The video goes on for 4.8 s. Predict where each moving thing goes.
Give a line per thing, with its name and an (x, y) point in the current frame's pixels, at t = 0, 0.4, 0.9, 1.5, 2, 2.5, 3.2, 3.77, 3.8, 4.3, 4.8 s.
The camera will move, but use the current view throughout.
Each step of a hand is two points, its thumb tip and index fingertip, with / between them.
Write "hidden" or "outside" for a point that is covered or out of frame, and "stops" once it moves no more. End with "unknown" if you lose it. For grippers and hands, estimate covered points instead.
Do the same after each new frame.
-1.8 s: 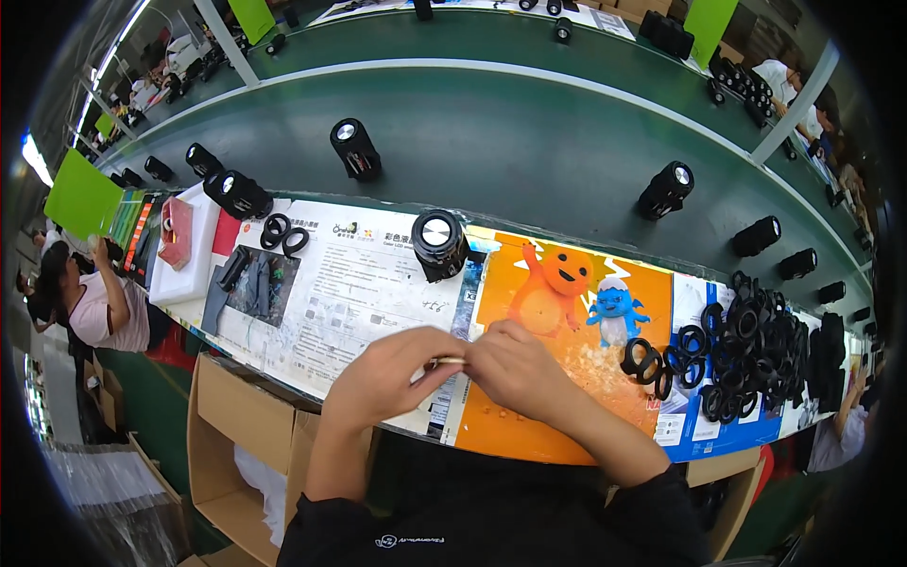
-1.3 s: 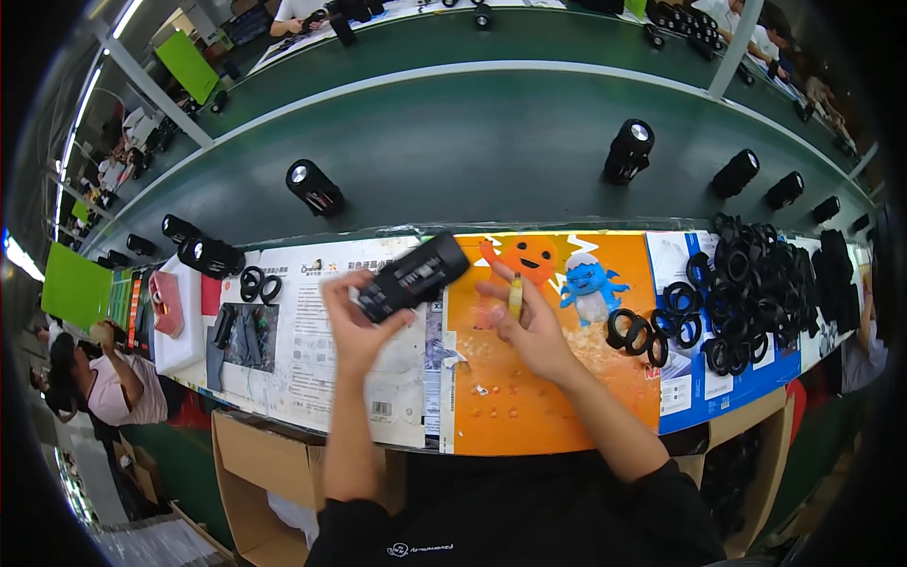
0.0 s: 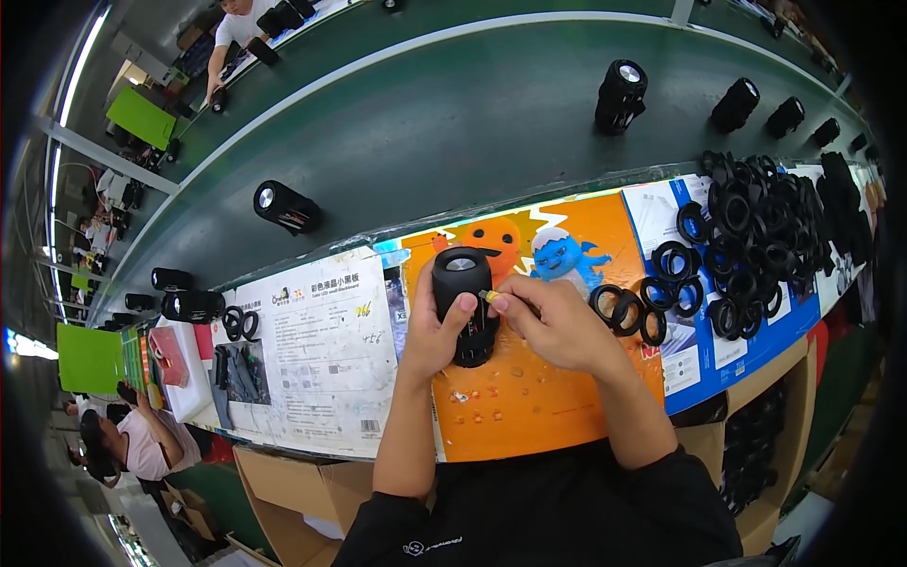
black cylindrical speaker: (465, 305) (463, 303) (460, 311) (449, 306) (457, 302) (446, 307) (436, 319) (456, 315) (456, 315) (461, 317) (493, 344)
black plastic ring: (461, 264) (459, 264) (456, 275) (444, 272) (447, 274) (517, 271) stops
left hand: (472, 293)/(455, 255) (478, 297)/(446, 250) (471, 307)/(447, 255) (456, 306)/(436, 253) (451, 308)/(436, 248) (443, 314)/(435, 254) (363, 321)/(420, 261) (429, 328)/(450, 268) (432, 330)/(453, 270) (431, 338)/(457, 277) (491, 391)/(485, 321)
right hand: (500, 299)/(502, 307) (500, 297)/(502, 300) (490, 297)/(491, 313) (509, 280)/(510, 301) (470, 308)/(458, 274) (483, 343)/(489, 284) (443, 370)/(455, 314) (453, 370)/(471, 312) (454, 370)/(471, 310) (465, 373)/(475, 309) (486, 393)/(480, 309)

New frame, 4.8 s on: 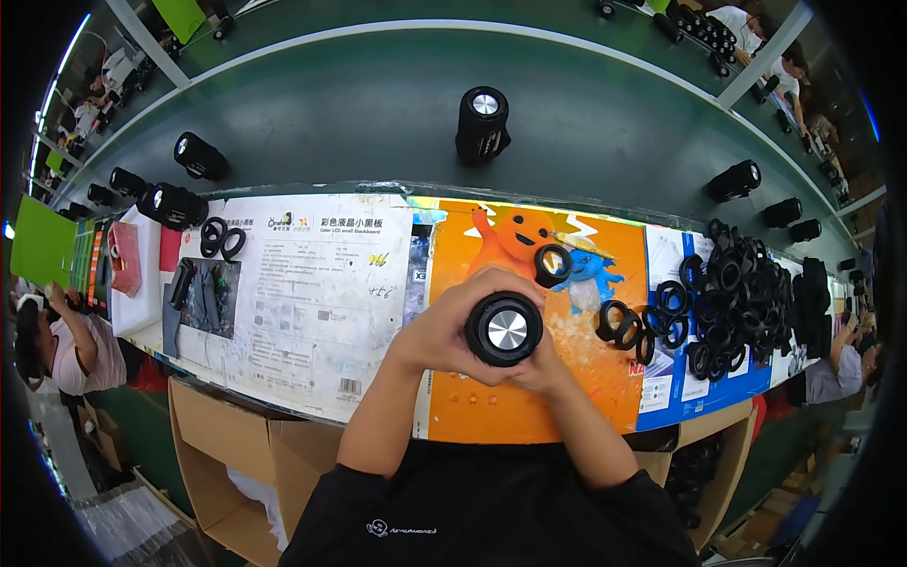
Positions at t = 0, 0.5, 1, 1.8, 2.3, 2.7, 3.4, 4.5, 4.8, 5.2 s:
black cylindrical speaker: (503, 329) (493, 294) (496, 292) (489, 298) (512, 313) (511, 316) (504, 320) (516, 334) (518, 325) (503, 330)
black plastic ring: (553, 264) (553, 264) (553, 264) (553, 264) (561, 252) (522, 261) (519, 270) hidden hidden (491, 268)
left hand: (513, 372)/(532, 301) (483, 280)/(501, 232) (475, 280)/(503, 241) (467, 266)/(493, 242) (520, 287)/(527, 246) (531, 299)/(524, 252) (529, 304)/(527, 243) (543, 324)/(535, 269) (553, 329)/(542, 276) (496, 306)/(509, 247)
right hand: (485, 376)/(499, 293) (471, 339)/(489, 300) (469, 342)/(492, 294) (480, 333)/(497, 292) (572, 265)/(565, 251) (542, 269)/(534, 259) (546, 297)/(509, 265) (457, 231)/(473, 263) (488, 262)/(492, 265) (566, 254)/(539, 251)

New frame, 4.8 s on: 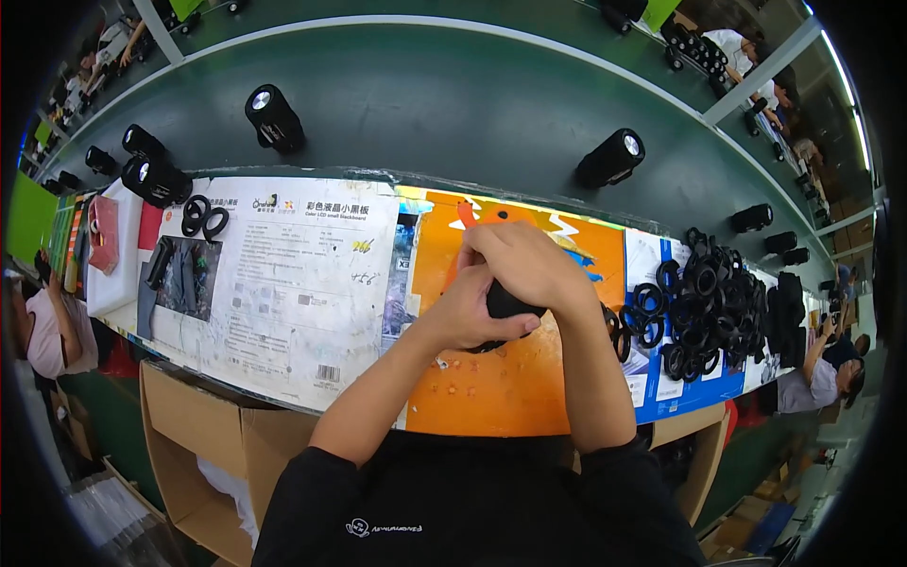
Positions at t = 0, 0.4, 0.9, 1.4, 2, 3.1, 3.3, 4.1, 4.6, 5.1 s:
black cylindrical speaker: (506, 309) (514, 323) (482, 265) (489, 269) (535, 133) (621, 110) stops
black cylindrical speaker: (609, 159) (609, 159) (609, 159) (609, 159) (609, 159) (517, 215) (491, 224) (490, 225) (491, 230) (508, 233)
black plastic ring: hidden (480, 263) (457, 236) (470, 214) hidden hidden hidden hidden hidden hidden
left hand: (535, 323)/(524, 273) (482, 295)/(495, 242) (456, 281)/(447, 208) (450, 240)/(450, 213) (471, 248)/(474, 236) (463, 206)/(494, 202) (468, 213)/(476, 192) (471, 230)/(477, 205) (475, 237)/(482, 211) (461, 228)/(469, 205)
right hand: (473, 256)/(477, 261) (548, 252)/(522, 249) (551, 272)/(517, 254) (533, 280)/(474, 283) (515, 128)/(526, 101) (498, 283)/(515, 235) (480, 289)/(494, 243) (470, 304)/(500, 255) (471, 304)/(496, 260) (464, 301)/(494, 245)

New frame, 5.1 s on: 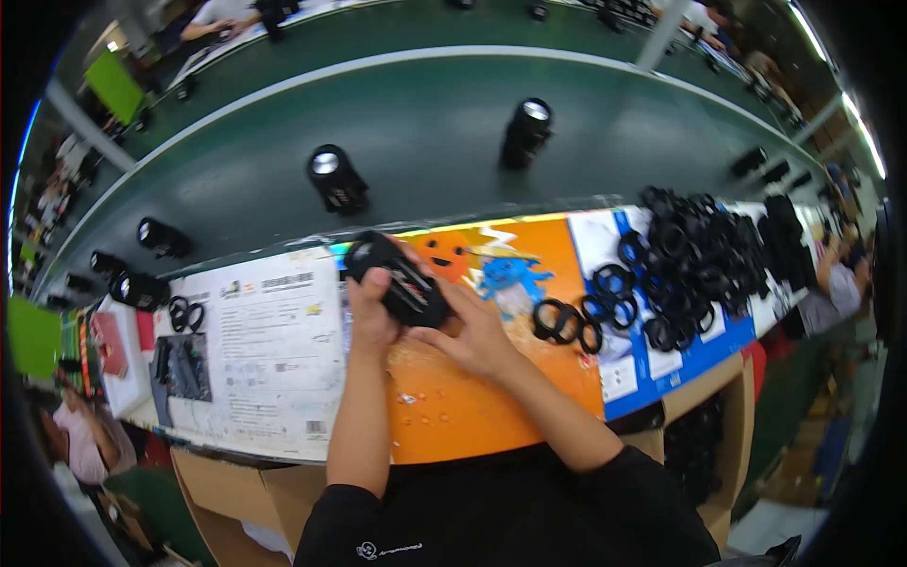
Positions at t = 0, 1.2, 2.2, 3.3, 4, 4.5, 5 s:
black cylindrical speaker: (397, 281) (420, 294) (408, 306) (444, 266) (535, 139) (526, 136) (526, 136)
black cylindrical speaker: (337, 179) (337, 179) (337, 179) (337, 179) (426, 206) (395, 263) (409, 272)
black plastic ring: (548, 318) (432, 253) (429, 267) hidden hidden hidden hidden
left hand: (382, 272)/(395, 243) (454, 288)/(437, 239) (460, 298)/(442, 234) (409, 217)/(454, 215) (423, 170)/(422, 167) (360, 236)/(365, 217) (356, 266)/(397, 225)
right hand: (415, 335)/(432, 273) (446, 251)/(450, 245) (470, 279)/(415, 274) (512, 264)/(480, 257) (517, 132)/(532, 101) (406, 313)/(432, 251) (410, 326)/(428, 268)

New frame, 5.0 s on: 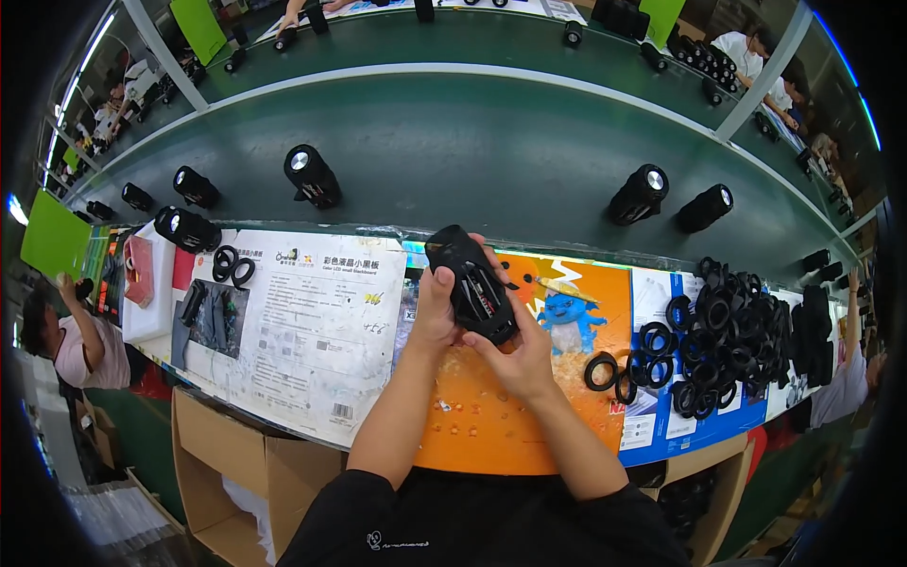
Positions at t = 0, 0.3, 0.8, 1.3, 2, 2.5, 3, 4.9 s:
black cylindrical speaker: (472, 285) (479, 289) (480, 286) (499, 290) (506, 317) stops
black plastic ring: (601, 371) (601, 371) (601, 371) (601, 371) (571, 341) (562, 334) (529, 275) (524, 285)
left hand: (439, 270)/(479, 239) (451, 278)/(486, 250) (455, 266)/(484, 247) (452, 270)/(492, 250) (503, 294)/(506, 252) (528, 308)/(515, 264) (538, 320)/(526, 266) (539, 321)/(530, 261)
right hand: (467, 338)/(496, 286) (469, 340)/(500, 282) (466, 339)/(499, 284) (470, 337)/(506, 280) (585, 363)/(584, 351) (560, 354)/(567, 339) (552, 282)/(549, 276) (549, 309)/(517, 289)

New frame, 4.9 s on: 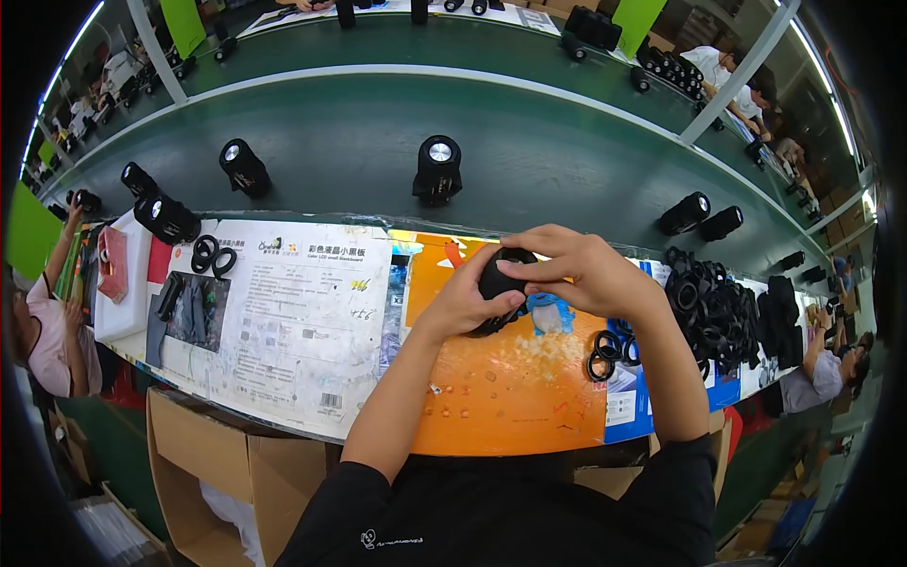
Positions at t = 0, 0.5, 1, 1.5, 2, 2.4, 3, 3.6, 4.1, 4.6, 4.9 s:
black cylindrical speaker: (502, 291) (507, 290) (533, 296) (581, 304) (585, 362) (578, 362) (610, 183) (636, 178) stops
black cylindrical speaker: (437, 169) (437, 169) (437, 169) (437, 169) (437, 169) (437, 169) (534, 182) (488, 249) (472, 251) stops
black plastic ring: (513, 262) (521, 261) (528, 260) (535, 258) hidden hidden hidden hidden hidden hidden hidden
left hand: (526, 298)/(511, 247) (530, 304)/(515, 263) (535, 303)/(521, 260) (534, 276)/(524, 234) (555, 333)/(562, 325) (561, 337)/(573, 324) (532, 203)/(519, 161) (467, 235)/(475, 216) (426, 243)/(457, 214) (458, 251)/(470, 218) (468, 245)/(473, 221)
right hand: (536, 286)/(507, 266) (466, 209)/(467, 237) (492, 206)/(479, 218) (548, 292)/(507, 297) (518, 323)/(474, 353) (524, 329)/(481, 354) (583, 183)/(596, 160) (478, 297)/(504, 253) (467, 309)/(500, 256) stops

